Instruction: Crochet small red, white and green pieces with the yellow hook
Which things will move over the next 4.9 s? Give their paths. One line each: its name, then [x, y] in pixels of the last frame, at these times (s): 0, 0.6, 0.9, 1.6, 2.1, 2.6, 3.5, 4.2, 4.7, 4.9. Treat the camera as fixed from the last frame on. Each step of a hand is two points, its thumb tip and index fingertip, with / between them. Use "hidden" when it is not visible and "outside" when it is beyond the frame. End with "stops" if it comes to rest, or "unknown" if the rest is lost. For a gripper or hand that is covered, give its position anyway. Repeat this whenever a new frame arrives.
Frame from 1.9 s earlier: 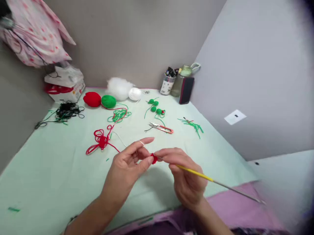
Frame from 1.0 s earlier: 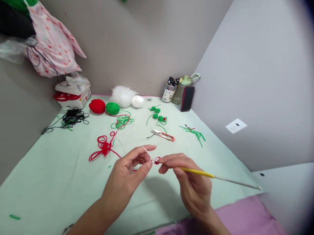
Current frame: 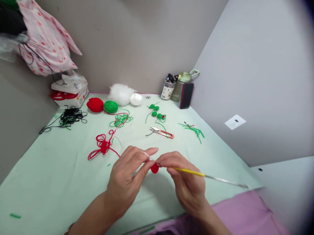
yellow crochet hook: [194, 173] [174, 204] [203, 169] [193, 179] [193, 171] [186, 151] [180, 211] [195, 171] [192, 160] [185, 161]
white yarn strand: [147, 154] [154, 152] [148, 151] [150, 153] [152, 152] [150, 152] [149, 151] stops
left hand: [153, 159]/[159, 159] [161, 162]/[159, 145] [156, 159]/[156, 145] [160, 160]/[159, 144] [167, 168]/[163, 146] [160, 162]/[160, 147] [161, 162]/[157, 145] [160, 160]/[157, 144] [156, 158]/[157, 145] [160, 160]/[157, 146]
right hand: [168, 167]/[158, 167] [161, 175]/[151, 172] [179, 164]/[171, 160] [166, 167]/[160, 162] [167, 163]/[160, 163] [179, 150]/[172, 157] [161, 173]/[150, 170] [169, 163]/[161, 161] [180, 158]/[173, 157] [168, 159]/[161, 159]

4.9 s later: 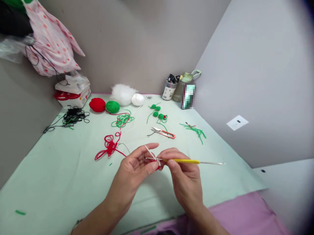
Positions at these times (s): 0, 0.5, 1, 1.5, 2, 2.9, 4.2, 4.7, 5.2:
yellow crochet hook: [186, 161] [184, 153] [182, 156] [166, 147] [147, 143] [153, 153] [125, 128] [132, 132] [138, 137]
small red and white crochet piece: [158, 164] [155, 169] [153, 159] [142, 147] [133, 148] [141, 156] [120, 137] [123, 140] [126, 142]
orange thread snips: [164, 133] [164, 133] [164, 133] [164, 133] [164, 133] [164, 133] [140, 149] stops
loose red yarn tangle: [109, 147] [109, 147] [109, 147] [109, 147] [147, 149] [122, 140] [129, 151] stops
white yarn strand: [149, 150] [151, 151] [145, 147] [137, 135] [130, 137] [134, 142] [115, 130] [117, 131] [119, 132]
left hand: [161, 159]/[159, 146] [158, 162]/[162, 145] [158, 155]/[154, 140] [147, 135]/[146, 130] [138, 139]/[135, 137] [142, 147]/[139, 147] [125, 132]/[120, 129] [129, 134]/[121, 132] [131, 135]/[123, 134]
right hand: [169, 159]/[163, 159] [179, 150]/[172, 155] [164, 154]/[157, 156] [139, 145]/[133, 137] [151, 134]/[150, 144] [146, 141]/[148, 152] [138, 144]/[135, 158] [139, 141]/[135, 155] [140, 141]/[136, 154]

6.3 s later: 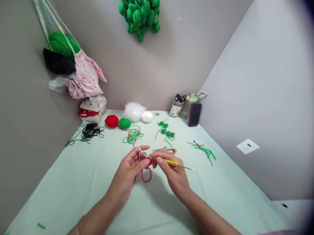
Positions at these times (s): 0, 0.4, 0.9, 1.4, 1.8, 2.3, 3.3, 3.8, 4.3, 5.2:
yellow crochet hook: [171, 163] [166, 141] [164, 146] [166, 148] [167, 150] [167, 150] [162, 139] [174, 145] [170, 133] [174, 141]
small red and white crochet piece: [151, 161] [147, 141] [147, 143] [148, 146] [149, 147] [149, 148] [149, 148] [151, 147] stops
white yarn strand: [142, 151] [138, 136] [139, 136] [142, 139] [142, 140] [142, 139] [140, 142] [140, 138] [143, 138] [147, 140]
left hand: [151, 156]/[148, 147] [147, 136]/[145, 132] [147, 137]/[144, 132] [148, 140]/[148, 136] [148, 142]/[148, 136] [150, 143]/[148, 136] [148, 143]/[146, 136] [151, 143]/[149, 133] [151, 141]/[152, 135] [153, 143]/[155, 138]
right hand: [156, 157]/[149, 156] [147, 140]/[151, 138] [148, 143]/[150, 142] [150, 144]/[152, 144] [150, 145]/[152, 145] [151, 145]/[151, 145] [156, 138]/[153, 144] [156, 144]/[151, 142] [164, 134]/[159, 141] [161, 141]/[155, 142]

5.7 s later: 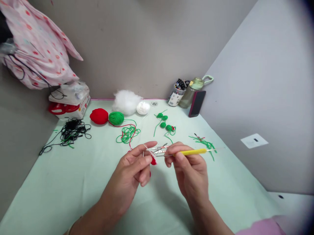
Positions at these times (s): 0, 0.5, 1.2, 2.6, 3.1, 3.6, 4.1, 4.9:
yellow crochet hook: [191, 152] [186, 155] [200, 174] [187, 148] [195, 176] [174, 190] [186, 149] [190, 158]
small red and white crochet piece: [153, 160] [159, 163] [154, 160] [156, 163] [154, 161] [151, 162] [157, 161] [156, 163]
right hand: [175, 153]/[168, 154] [169, 154]/[162, 155] [171, 164]/[160, 165] [177, 150]/[169, 156] [168, 161]/[159, 158] [162, 165]/[153, 160] [176, 149]/[167, 153] [171, 155]/[162, 157]

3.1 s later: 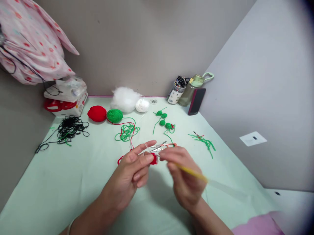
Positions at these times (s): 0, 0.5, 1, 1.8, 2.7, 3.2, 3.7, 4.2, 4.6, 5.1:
yellow crochet hook: [195, 174] [174, 188] [186, 146] [190, 156] [190, 149] [192, 153] [195, 155] [187, 152] [184, 154] [187, 147]
right hand: [168, 159]/[158, 156] [161, 162]/[153, 158] [175, 146]/[167, 151] [170, 153]/[162, 154] [176, 150]/[166, 154] [175, 153]/[165, 154] [173, 153]/[164, 151] [170, 151]/[163, 153] [168, 153]/[161, 153] [177, 147]/[169, 152]

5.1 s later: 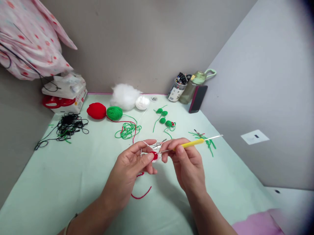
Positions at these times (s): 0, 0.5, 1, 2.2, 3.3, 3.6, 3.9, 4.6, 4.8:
yellow crochet hook: [189, 144] [184, 181] [168, 188] [192, 171] [188, 144] [167, 188] [189, 155] [187, 153] [187, 146]
right hand: [178, 144]/[169, 150] [164, 161]/[155, 158] [158, 161]/[151, 156] [166, 157]/[158, 154] [176, 145]/[167, 151] [157, 164]/[151, 159] [170, 151]/[161, 152] [164, 152]/[157, 152] [175, 145]/[168, 148]

